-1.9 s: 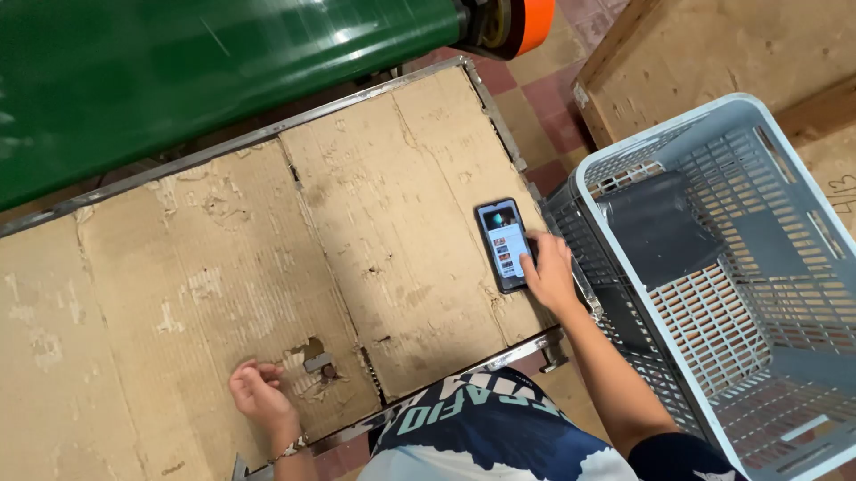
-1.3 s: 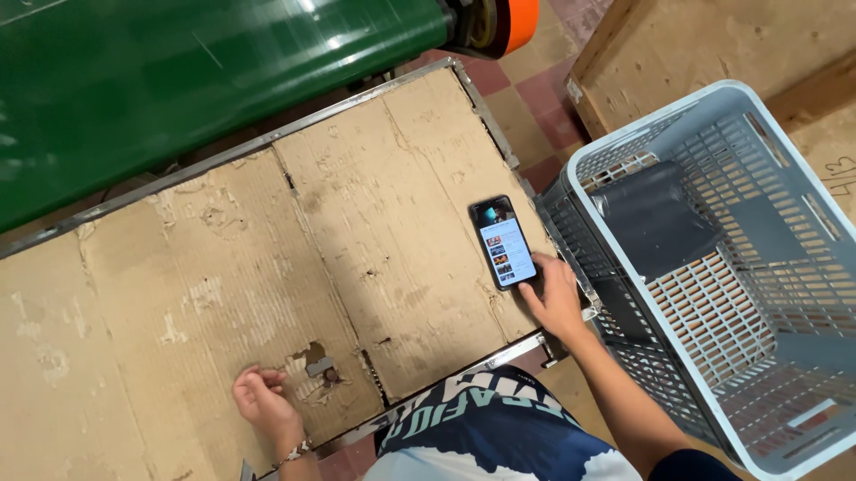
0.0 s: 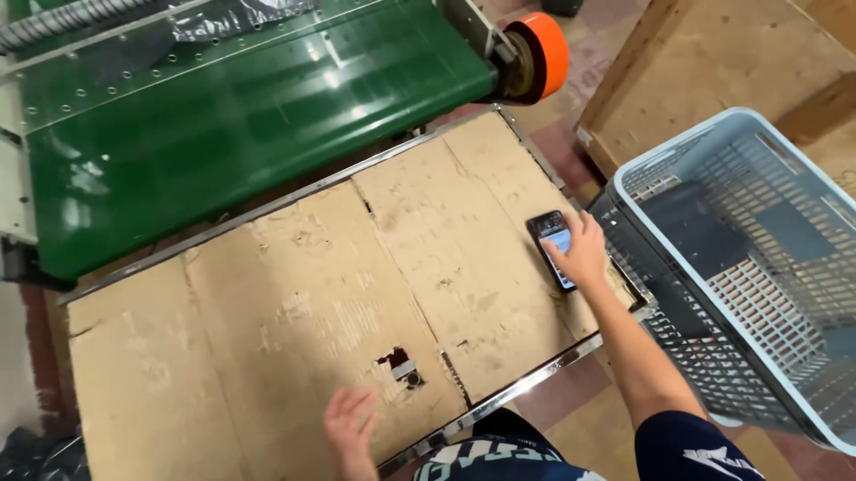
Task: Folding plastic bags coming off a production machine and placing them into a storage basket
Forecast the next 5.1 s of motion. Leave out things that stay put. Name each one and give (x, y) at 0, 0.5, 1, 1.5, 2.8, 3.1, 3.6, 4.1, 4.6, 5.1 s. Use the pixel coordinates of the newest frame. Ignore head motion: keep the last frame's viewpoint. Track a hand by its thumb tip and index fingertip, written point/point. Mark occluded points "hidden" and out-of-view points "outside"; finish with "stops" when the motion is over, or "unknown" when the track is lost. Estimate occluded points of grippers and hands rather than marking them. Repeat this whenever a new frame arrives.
left hand: (346, 409)/(343, 392) (321, 432)/(325, 411) (328, 414)/(368, 386) (349, 439)/(340, 387) (306, 393)/(301, 382) (318, 391)/(314, 385) (317, 394)/(318, 393) stops
right hand: (544, 241)/(565, 213) (536, 247)/(548, 222) (389, 426)/(376, 389) (330, 369)/(303, 379) (406, 334)/(405, 313) (405, 334)/(413, 303) stops

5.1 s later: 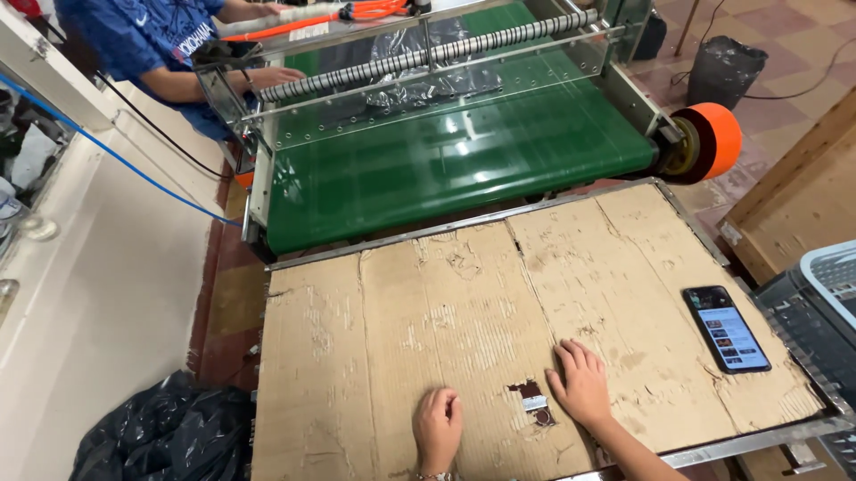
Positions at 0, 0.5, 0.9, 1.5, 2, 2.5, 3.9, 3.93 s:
right hand: (547, 369)/(555, 347) (547, 368)/(555, 346) (547, 368)/(555, 346) (546, 368)/(555, 346) (686, 330)/(740, 313) (688, 316)/(736, 294) (542, 345)/(560, 315) (543, 345)/(560, 315)

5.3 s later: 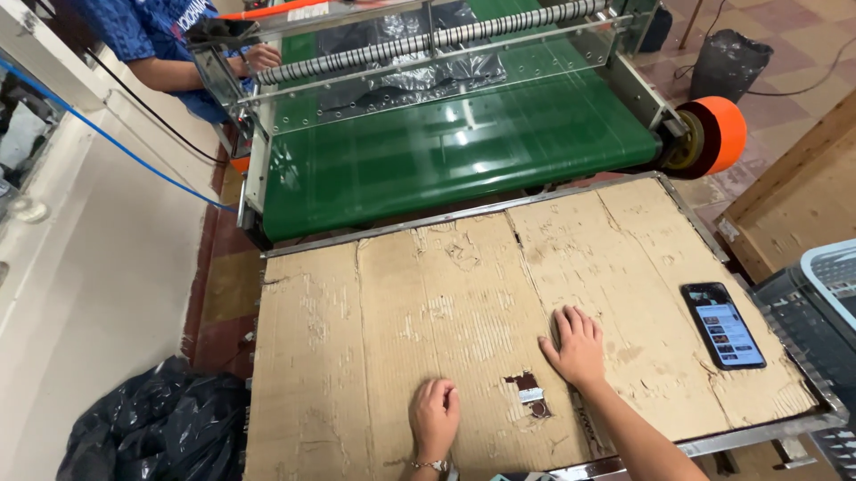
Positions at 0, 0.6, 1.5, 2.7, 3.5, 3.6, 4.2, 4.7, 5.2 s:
black plastic bag: (411, 69) (411, 69) (411, 69) (411, 69) (440, 305) (441, 316) (462, 267) (460, 281) (461, 294)
left hand: (451, 391)/(453, 392) (451, 390)/(452, 391) (451, 390)/(453, 390) (400, 220)/(413, 226) (381, 318)/(371, 311) (373, 289)/(363, 281) (338, 324)/(318, 327) (319, 424)/(315, 438) (466, 432)/(449, 396)
right hand: (540, 337)/(556, 309) (540, 336)/(555, 309) (540, 337)/(556, 309) (556, 343)/(556, 341) (623, 345)/(618, 332) (641, 390)/(641, 395) (602, 285)/(604, 293) (649, 338)/(654, 325) (503, 430)/(493, 380)

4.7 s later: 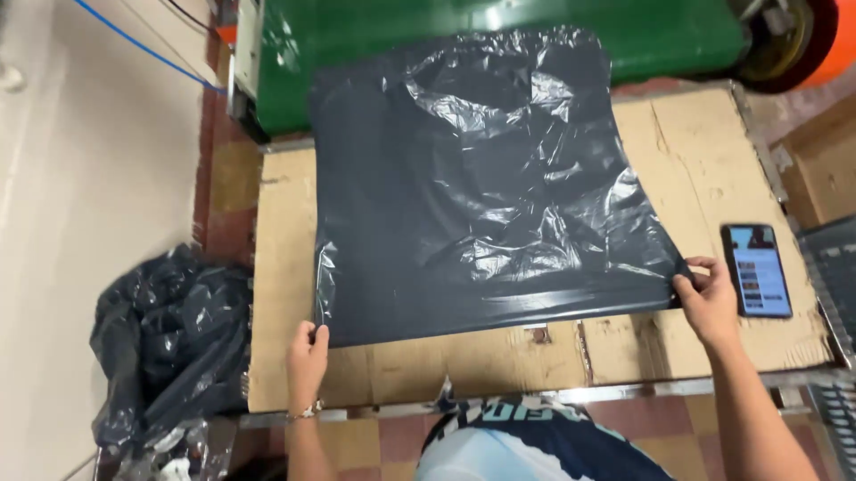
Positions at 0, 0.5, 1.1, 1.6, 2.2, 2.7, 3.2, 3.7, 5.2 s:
black plastic bag: (481, 200) (479, 213) (483, 194) (477, 185) (482, 187) (483, 210) (484, 214) (490, 235) (508, 261)
left hand: (324, 330)/(320, 342) (469, 352)/(456, 317) (411, 245)/(393, 215) (419, 186)/(404, 162) (413, 141)/(426, 141) (292, 176)/(306, 181) (446, 168)/(431, 137) (356, 188)/(351, 167) (415, 293)/(382, 263)
right hand: (678, 280)/(688, 267) (506, 353)/(502, 306) (556, 218)/(576, 187) (552, 133)/(584, 110) (585, 93)/(591, 84) (630, 172)/(615, 165) (481, 157)/(478, 139) (591, 152)/(594, 135) (547, 272)/(575, 233)

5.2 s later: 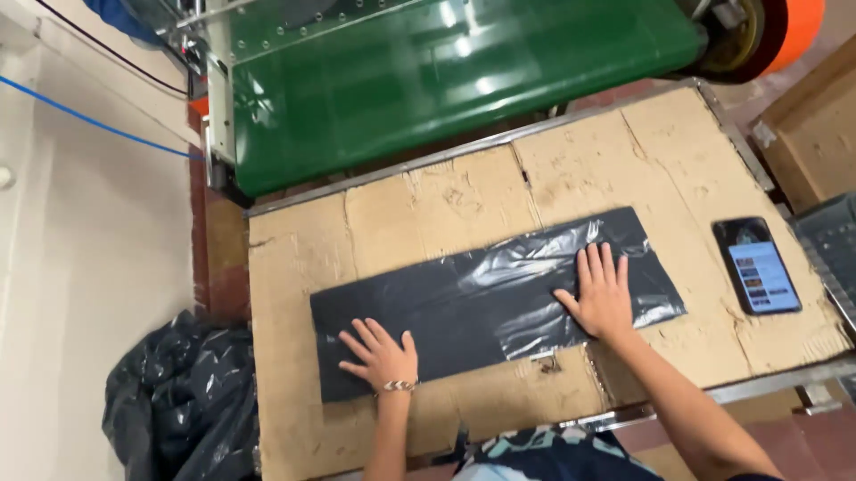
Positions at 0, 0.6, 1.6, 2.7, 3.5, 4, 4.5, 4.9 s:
black plastic bag: (498, 302) (496, 296) (558, 295) (656, 300) outside outside outside outside
left hand: (416, 334)/(379, 310) (365, 314)/(323, 297) (475, 311)/(462, 321) (630, 261)/(622, 249) (728, 242)/(717, 222) unknown
right hand: (544, 294)/(564, 252) (578, 240)/(608, 205) (573, 349)/(559, 346) (665, 339)/(667, 324) outside outside outside outside

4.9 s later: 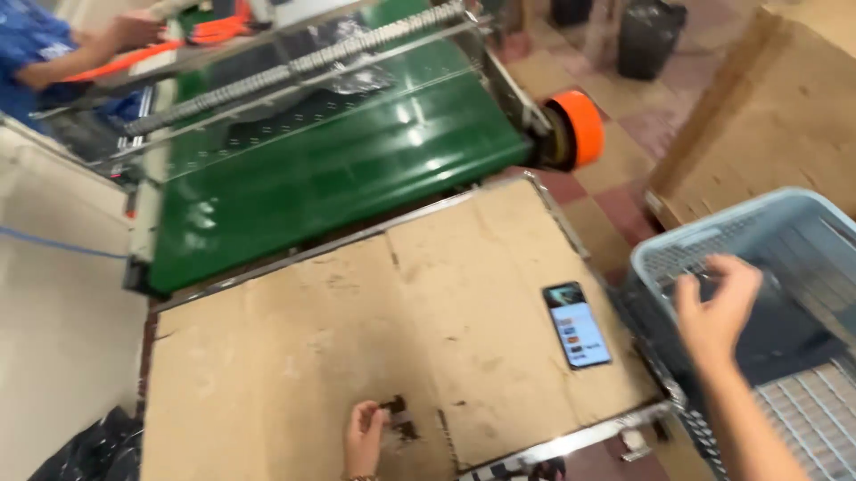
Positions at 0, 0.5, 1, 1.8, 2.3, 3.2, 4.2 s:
left hand: (377, 409)/(378, 408) (329, 468)/(330, 462) (272, 416)/(275, 412) (283, 419)/(284, 419) stops
right hand: (693, 280)/(711, 261) (415, 369)/(427, 341) (418, 365)/(418, 344) stops

